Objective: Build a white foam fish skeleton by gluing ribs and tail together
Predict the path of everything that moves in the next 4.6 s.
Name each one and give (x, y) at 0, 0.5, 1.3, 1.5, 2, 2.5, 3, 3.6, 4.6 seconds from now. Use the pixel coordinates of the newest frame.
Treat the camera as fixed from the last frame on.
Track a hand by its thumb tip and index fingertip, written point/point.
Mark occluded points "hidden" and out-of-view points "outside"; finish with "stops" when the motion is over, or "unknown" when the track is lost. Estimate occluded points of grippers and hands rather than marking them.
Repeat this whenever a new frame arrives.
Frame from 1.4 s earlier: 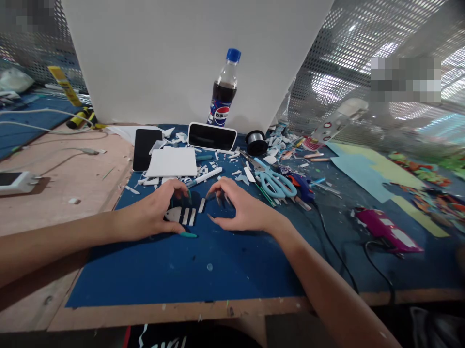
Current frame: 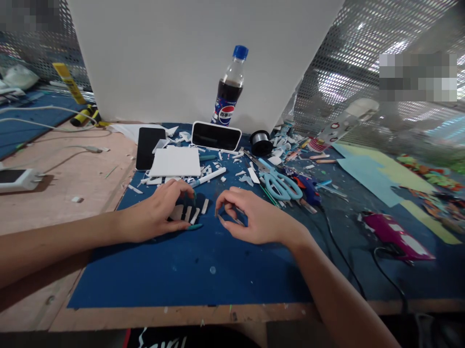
white foam fish head: (177, 213) (176, 210) (175, 210) (175, 210) (175, 210) (180, 205) (184, 199) stops
white foam rib strip: (187, 214) (186, 211) (186, 211) (186, 211) (186, 211) (191, 202) stops
white foam rib strip: (195, 216) (194, 212) (193, 211) (193, 211) (193, 209) (197, 201) stops
left hand: (190, 219)/(192, 200) (187, 224)/(194, 195) (182, 224)/(192, 197) (183, 222)/(192, 196) (183, 220)/(190, 194) (188, 210)/(195, 189) (176, 213)/(191, 186) (183, 210)/(197, 184) (187, 210)/(199, 189)
right hand: (224, 222)/(222, 216) (218, 209)/(228, 219) (219, 207)/(229, 218) (219, 206)/(229, 218) (220, 205)/(229, 216) (223, 199)/(232, 209) (225, 201)/(232, 212) stops

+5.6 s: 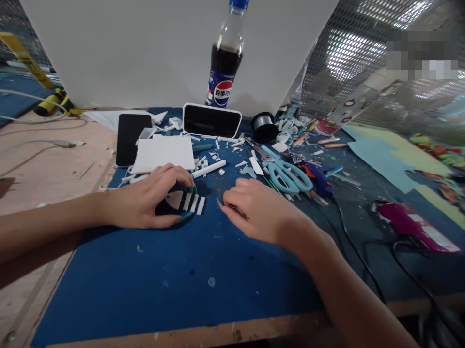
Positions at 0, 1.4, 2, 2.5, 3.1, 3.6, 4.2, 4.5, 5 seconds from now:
left hand: (179, 213)/(191, 190) (179, 213)/(192, 191) (179, 213)/(194, 190) (180, 213)/(194, 189) (175, 217)/(189, 187) (174, 217)/(179, 184) (167, 216)/(173, 188) (165, 219)/(172, 191) (169, 221)/(177, 185)
right hand: (224, 206)/(235, 217) (232, 195)/(238, 199) (222, 207)/(229, 208) (200, 236)/(213, 189) (208, 230)/(217, 196) (207, 231)/(208, 192) (205, 224)/(207, 195) (206, 226)/(205, 197) (200, 227)/(200, 196)

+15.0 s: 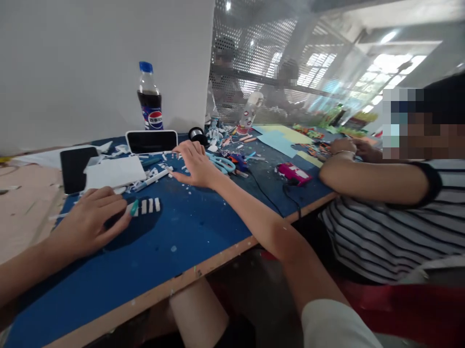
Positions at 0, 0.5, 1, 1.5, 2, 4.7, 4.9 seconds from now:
blue hot glue gun: (237, 161) (237, 161) (237, 161) (237, 161) (237, 161) hidden (241, 140)
right hand: (173, 171)/(174, 155) (171, 170)/(171, 160) (171, 164)/(170, 158) (186, 155)/(190, 168) (184, 176)/(195, 174) unknown

